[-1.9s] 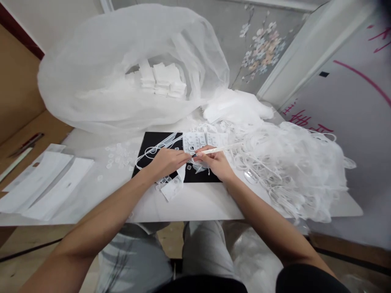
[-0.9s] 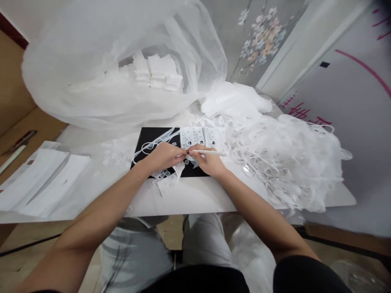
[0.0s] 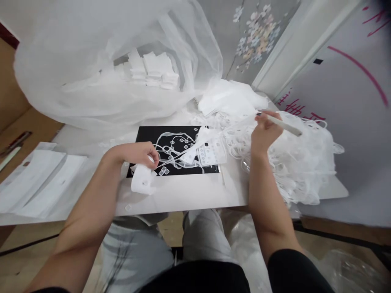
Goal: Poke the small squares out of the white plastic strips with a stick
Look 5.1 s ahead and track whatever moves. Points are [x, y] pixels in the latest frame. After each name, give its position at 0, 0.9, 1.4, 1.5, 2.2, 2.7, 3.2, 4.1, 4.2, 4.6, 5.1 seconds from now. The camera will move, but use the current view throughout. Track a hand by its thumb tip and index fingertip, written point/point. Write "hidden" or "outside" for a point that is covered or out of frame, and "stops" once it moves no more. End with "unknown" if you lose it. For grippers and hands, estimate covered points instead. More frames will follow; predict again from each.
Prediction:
white poking stick: [280, 124] [241, 129] [205, 142] [203, 143] [202, 146] [204, 145] [211, 138] [227, 149] [221, 149] [213, 154] [221, 151]
white plastic strip: [143, 177] [162, 185] [169, 187] [170, 188] [173, 187] [174, 187] [178, 181] [189, 137] [188, 141] [186, 152] [187, 153]
printed plastic strip with squares: [205, 150] [192, 150] [188, 140] stops
left hand: [154, 165]/[155, 169] [181, 180]/[184, 158] [195, 179]/[186, 171] [195, 181]/[189, 175] [196, 175]/[190, 169] [193, 171]/[190, 169] [196, 170]/[185, 159] [173, 133]/[165, 137] [174, 133]/[166, 137] [165, 131]/[162, 134] [174, 140]/[171, 140]
right hand: [266, 113]/[261, 111] [216, 128]/[213, 126] [190, 149]/[187, 151] [188, 150]/[186, 151] [189, 152]/[183, 151] [189, 151]/[183, 150] [194, 138]/[191, 148] [209, 134]/[221, 134] [205, 140]/[215, 138] [199, 151]/[208, 147] [198, 151]/[212, 148]

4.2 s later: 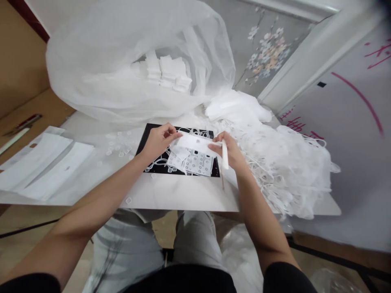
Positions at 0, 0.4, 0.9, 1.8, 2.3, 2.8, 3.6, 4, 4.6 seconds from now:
white poking stick: [225, 154] [216, 158] [225, 156] [186, 164] [215, 156] [208, 155] [79, 150] [86, 158] [182, 139]
white plastic strip: [195, 142] [190, 153] [192, 154] [175, 146] [194, 142] [195, 145] [52, 170] [63, 169] [57, 169]
left hand: [181, 133]/[173, 136] [172, 130]/[168, 133] [180, 140]/[177, 140] [173, 129]/[166, 128] [179, 140]/[181, 137] [181, 144]/[183, 142] [24, 186]/[29, 178] [42, 187]/[48, 182] [141, 147]/[141, 143]
right hand: [210, 144]/[220, 143] [202, 153]/[212, 151] [202, 153]/[216, 152] [183, 155]/[191, 155] [209, 146]/[219, 144] [205, 151]/[212, 146] [89, 141]/[82, 136] [87, 146]/[88, 144] [175, 130]/[183, 130]

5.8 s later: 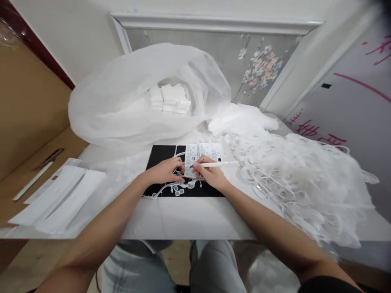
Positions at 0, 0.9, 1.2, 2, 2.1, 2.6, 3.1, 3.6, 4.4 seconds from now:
white poking stick: [215, 164] [205, 176] [207, 180] [211, 161] [211, 161] [259, 143] [277, 146] [207, 166] [205, 167]
printed plastic strip with squares: [203, 156] [203, 157] [203, 158] [202, 154] [203, 154] [214, 153] [193, 164] [195, 158] [194, 160]
bunch of white plastic trimmings: [171, 186] [171, 186] [171, 186] [171, 186] [171, 186] [173, 174] [160, 176] stops
left hand: [185, 181]/[183, 174] [184, 179]/[184, 180] [183, 177]/[182, 178] [187, 167]/[187, 169] [186, 167]/[187, 170] [174, 172]/[175, 175] [174, 167]/[173, 158] [178, 175]/[174, 180] [177, 176]/[172, 181]
right hand: [193, 164]/[197, 170] [186, 177]/[187, 178] [187, 175]/[187, 177] [192, 165]/[197, 169] [191, 165]/[196, 169] [236, 137]/[235, 141] [237, 138]/[236, 141] [186, 171]/[190, 174] [185, 173]/[188, 176]

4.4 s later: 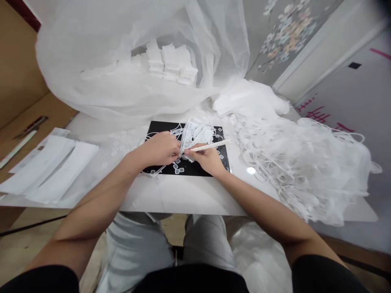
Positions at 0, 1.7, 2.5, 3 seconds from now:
white poking stick: [208, 146] [351, 135] [213, 146] [197, 153]
printed plastic strip with squares: [196, 138] [176, 135] [187, 140] [182, 142]
bunch of white plastic trimmings: [159, 155] [145, 145] stops
left hand: [177, 154]/[171, 159] [147, 136]/[153, 129] [169, 158]/[168, 156] [163, 159]/[163, 161]
right hand: [186, 151]/[189, 155] [310, 106]/[308, 115] [191, 142]/[194, 148] [171, 154]/[175, 159]

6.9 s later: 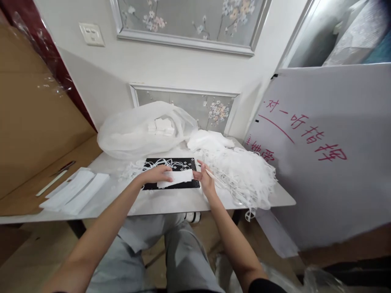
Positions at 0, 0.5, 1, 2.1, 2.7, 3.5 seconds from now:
white poking stick: [211, 175] [196, 192] [188, 197] hidden [120, 187] [146, 182]
printed plastic strip with squares: [175, 177] [179, 181] [176, 184] [83, 195] [88, 191] [100, 183]
left hand: [174, 181]/[171, 178] [172, 184]/[173, 179] [173, 187]/[167, 183] [80, 197]/[78, 204] [91, 190]/[84, 191] [133, 183]/[129, 174]
right hand: [202, 164]/[197, 164] [189, 180]/[195, 179] [189, 185]/[191, 185] [105, 176]/[101, 174] [111, 183]/[117, 177] [146, 173]/[149, 171]

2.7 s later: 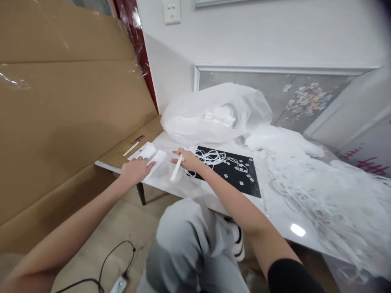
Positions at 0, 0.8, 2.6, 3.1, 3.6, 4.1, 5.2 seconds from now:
white poking stick: [177, 168] [198, 170] outside [305, 239] [293, 230] [287, 225] hidden
bunch of white plastic trimmings: [206, 157] [197, 155] [331, 177] hidden hidden hidden hidden
folded white plastic sheets: [281, 141] [281, 141] [281, 141] [281, 141] [294, 139] [291, 126] [283, 143]
left hand: [155, 163]/[150, 162] [185, 166]/[181, 157] [370, 157]/[345, 164] [322, 159]/[320, 156] [285, 134]/[280, 135] [312, 83]/[309, 86] outside/[362, 36]
right hand: [171, 163]/[174, 157] [199, 161]/[201, 159] outside [309, 209]/[315, 223] [300, 208]/[304, 216] [301, 211]/[301, 213] [302, 171]/[295, 171]

